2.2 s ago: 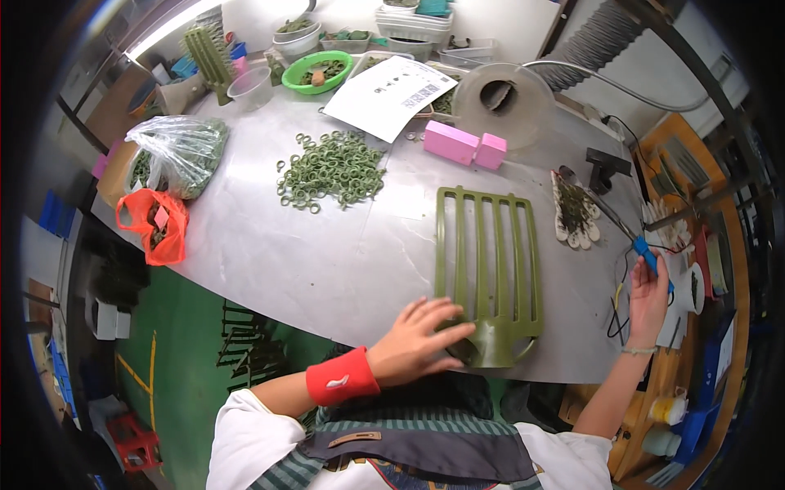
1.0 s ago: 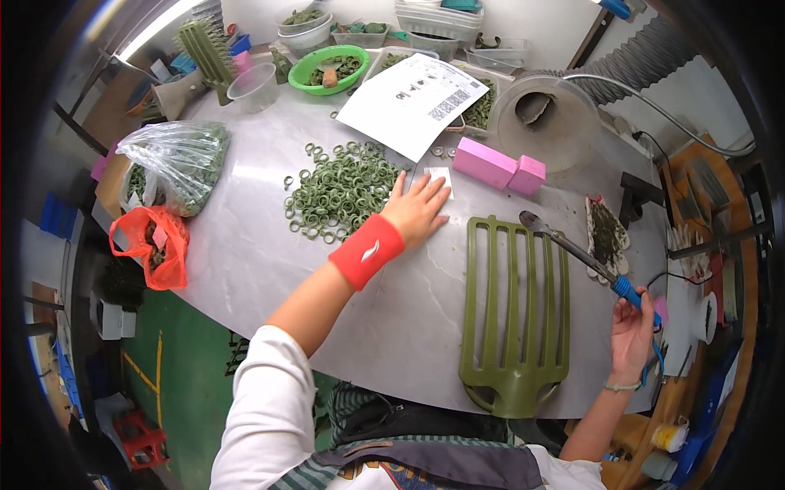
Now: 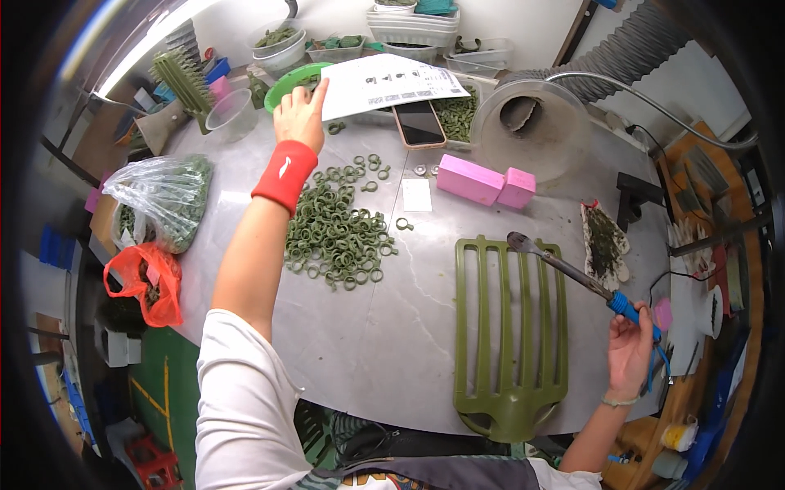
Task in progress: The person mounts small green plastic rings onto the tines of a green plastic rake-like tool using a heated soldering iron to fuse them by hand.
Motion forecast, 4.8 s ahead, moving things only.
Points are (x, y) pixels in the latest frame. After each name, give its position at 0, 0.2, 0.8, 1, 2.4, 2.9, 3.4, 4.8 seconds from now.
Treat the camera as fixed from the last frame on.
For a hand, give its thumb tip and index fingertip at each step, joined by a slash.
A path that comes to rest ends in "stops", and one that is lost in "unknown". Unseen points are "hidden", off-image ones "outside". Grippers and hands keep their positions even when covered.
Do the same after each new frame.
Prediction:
blue-handled soldering iron: (589, 283) (583, 282) (581, 281) (586, 285) (565, 290) (560, 294) stops
small green plastic ring: hidden hidden hidden hidden (409, 202) (444, 244) (433, 247) (458, 241)
left hand: (308, 112)/(326, 83) (362, 161)/(360, 137) (317, 155)/(313, 145) (333, 152)/(328, 150) (411, 212)/(408, 199) (446, 248)/(450, 239) (432, 250)/(437, 242) (453, 238)/(459, 221)
right hand: (645, 311)/(639, 305) (641, 309)/(635, 303) (638, 305)/(631, 298) (645, 311)/(637, 305) (629, 309)/(619, 305) (617, 304)/(605, 301) (618, 309)/(606, 305) (616, 302)/(604, 300)

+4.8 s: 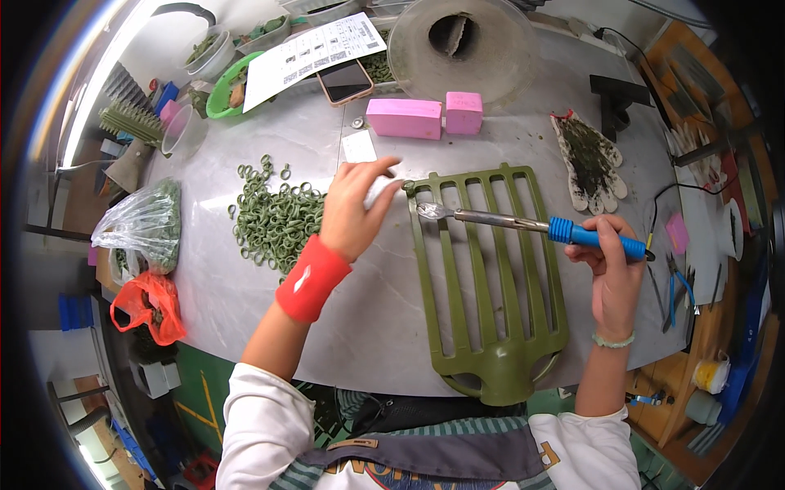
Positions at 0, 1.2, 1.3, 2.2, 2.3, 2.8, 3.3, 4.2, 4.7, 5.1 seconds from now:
blue-handled soldering iron: (531, 225) (537, 234) (535, 233) (516, 222) (514, 220) (529, 237) (528, 242) (526, 234) (521, 229) (529, 251)
small green plastic ring: hidden (360, 197) (365, 197) (413, 195) stops
small green plastic ring: hidden hidden hidden hidden hidden hidden (339, 181) (407, 207) stops
small green plastic ring: hidden hidden hidden hidden hidden hidden hidden (365, 170) (365, 170) (377, 188)
left hand: (397, 184)/(398, 165) (361, 201)/(355, 190) (367, 206)/(362, 197) (407, 198)/(411, 185) (409, 198)/(413, 185) (392, 183)/(390, 168) (333, 183)/(331, 172) (403, 214)/(409, 203) (408, 209)/(412, 201) (357, 179)/(379, 161)
right hand: (606, 225)/(592, 223) (619, 233)/(603, 233) (617, 231)/(602, 231) (586, 219)/(570, 219) (581, 217)/(566, 216) (606, 231)/(592, 231) (609, 236)/(594, 236) (600, 231)/(584, 230) (586, 224)/(571, 225) (606, 242)/(591, 244)

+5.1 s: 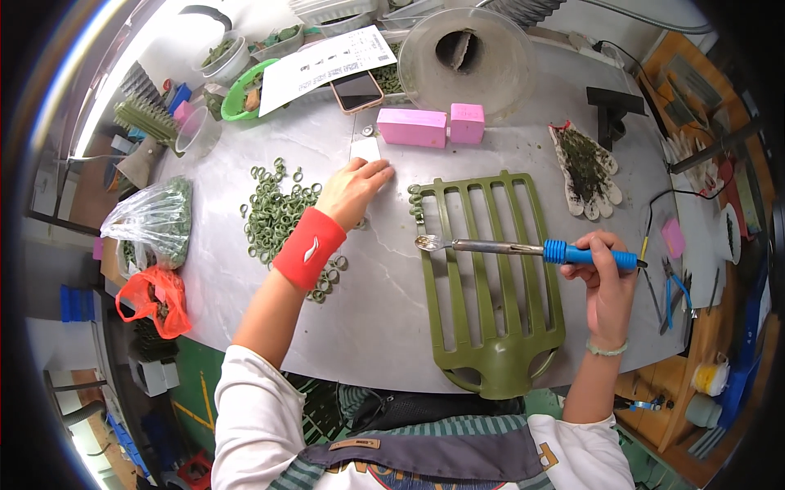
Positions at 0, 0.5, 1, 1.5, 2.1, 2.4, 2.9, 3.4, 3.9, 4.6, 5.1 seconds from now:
blue-handled soldering iron: (527, 250) (530, 245) (517, 237) (527, 259) (532, 258) (527, 253) (536, 261) (532, 266) (536, 267) (537, 266) (531, 264)
small green plastic ring: (387, 191) (400, 213) (424, 224) (418, 221) stops
small green plastic ring: hidden hidden hidden hidden (354, 195) (421, 236) stops
small green plastic ring: hidden hidden hidden hidden hidden hidden hidden hidden (342, 221) (410, 246) (423, 244)
left hand: (368, 184)/(389, 167) (395, 219)/(401, 205) (420, 224)/(425, 216) (331, 184)/(331, 166) (350, 206)/(354, 195) (415, 237)/(421, 227) (417, 232)/(422, 223) (339, 208)/(338, 199) (342, 222)/(336, 218) (409, 253)/(413, 242) (422, 245)/(424, 240)
right hand: (598, 241)/(585, 243) (602, 238)/(588, 241) (578, 231)/(564, 231) (601, 247)/(588, 249) (607, 250)/(592, 252) (596, 245)/(583, 246) (605, 252)/(591, 254) (608, 257)/(593, 259) (612, 259)/(597, 261) (610, 258)/(596, 258) (596, 254)/(583, 254)

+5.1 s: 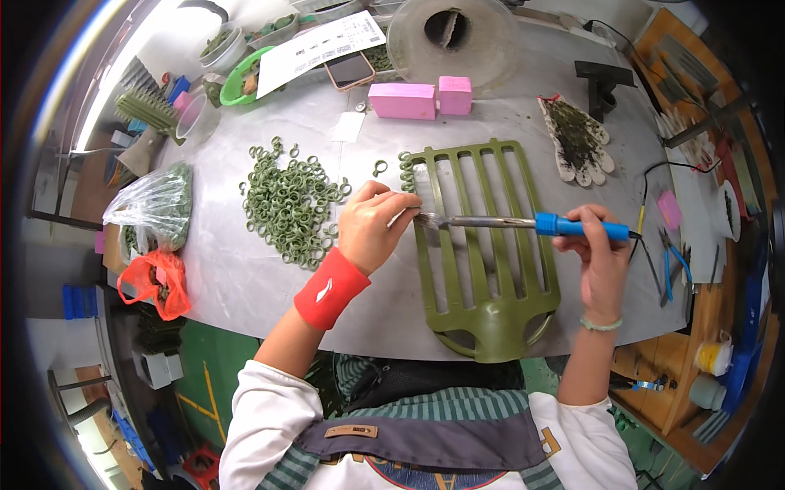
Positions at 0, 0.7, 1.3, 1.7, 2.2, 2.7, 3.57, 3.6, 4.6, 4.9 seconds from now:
blue-handled soldering iron: (521, 223) (530, 232) (529, 236) (530, 244) (531, 244) (534, 243) (534, 256) (535, 257) (534, 254) (523, 251)
small green plastic ring: (380, 167) (385, 200) (420, 223) stops
small green plastic ring: hidden hidden hidden hidden (336, 199) (403, 237) (418, 234) stops
small green plastic ring: hidden hidden hidden hidden (355, 188) (355, 188) (364, 186) (365, 185) (417, 244) (425, 246)
left hand: (414, 210)/(415, 204) (383, 206)/(388, 192) (414, 223)/(420, 213) (339, 200)/(341, 184) (334, 200)/(333, 190) (401, 244)/(406, 231) (364, 196)/(369, 184) (356, 192)/(362, 179) (409, 249)/(414, 239) (418, 248)/(423, 240)
right hand: (587, 211)/(574, 213) (604, 220)/(590, 223) (595, 222)/(583, 223) (606, 227)/(591, 232) (608, 228)/(593, 233) (608, 230)/(595, 232) (608, 238)/(595, 243) (607, 239)/(595, 244) (605, 240)/(592, 242) (589, 237)/(576, 239)

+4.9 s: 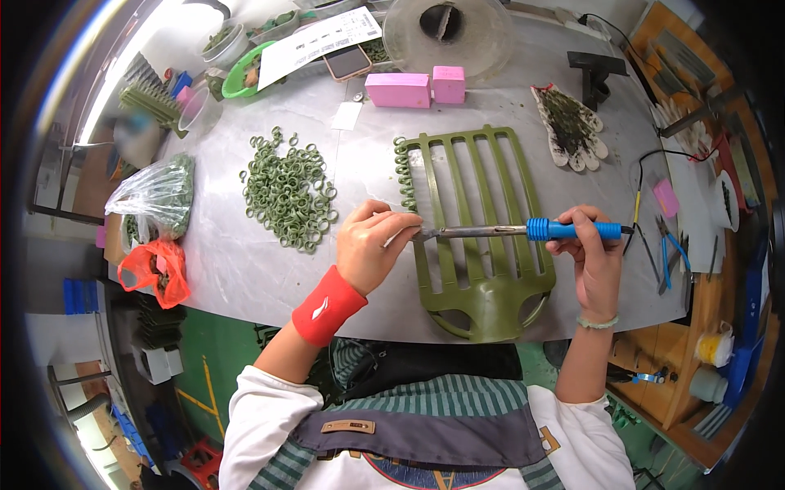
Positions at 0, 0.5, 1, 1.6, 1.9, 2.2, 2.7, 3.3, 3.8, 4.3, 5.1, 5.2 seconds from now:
blue-handled soldering iron: (515, 230) (528, 244) (529, 241) (535, 247) (529, 256) (533, 256) (531, 250) (541, 261) (541, 263) (531, 256) (540, 271) (541, 272)
small green plastic ring: hidden hidden (389, 224) (420, 242) stops
small green plastic ring: hidden hidden hidden hidden hidden (313, 181) (420, 251) stops
small green plastic ring: hidden hidden hidden hidden hidden hidden hidden hidden (345, 221) (426, 266) (418, 264) (418, 264)
left hand: (411, 230)/(416, 221) (333, 197)/(337, 185) (386, 229)/(389, 219) (414, 242)/(416, 234) (322, 184)/(319, 177) (316, 181)/(310, 176) (410, 252)/(415, 243) (388, 235)/(390, 229) (347, 225)/(340, 219) (419, 266)/(420, 256) (326, 229)/(329, 219) (327, 226)/(327, 218)
right hand: (580, 214)/(567, 218) (604, 222)/(590, 232) (604, 222)/(590, 229) (605, 225)/(593, 229) (605, 228)/(592, 239) (610, 231)/(596, 240) (604, 230)/(591, 234) (615, 235)/(603, 243) (618, 239)/(603, 247) (601, 234)/(588, 236) (617, 244)/(605, 253) (619, 243)/(606, 252)

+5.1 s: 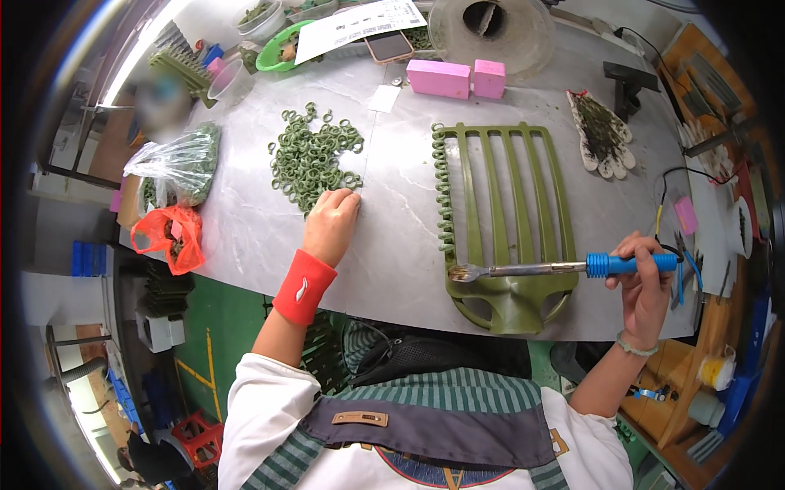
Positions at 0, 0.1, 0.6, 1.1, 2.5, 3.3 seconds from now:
blue-handled soldering iron: (567, 267) (567, 268) (559, 261) (583, 269) (551, 149) (575, 173)
small green plastic ring: hidden (361, 203) (456, 265) stops
left hand: (354, 207)/(358, 197) (356, 204)/(358, 196) (446, 264)/(452, 255) (411, 216)/(412, 209) (461, 129)/(463, 123) (352, 127)/(340, 136)
right hand: (642, 248)/(629, 256) (643, 247)/(630, 255) (629, 242)/(616, 245) (658, 249)/(644, 253) (606, 147)/(594, 149) (648, 173)/(634, 178)

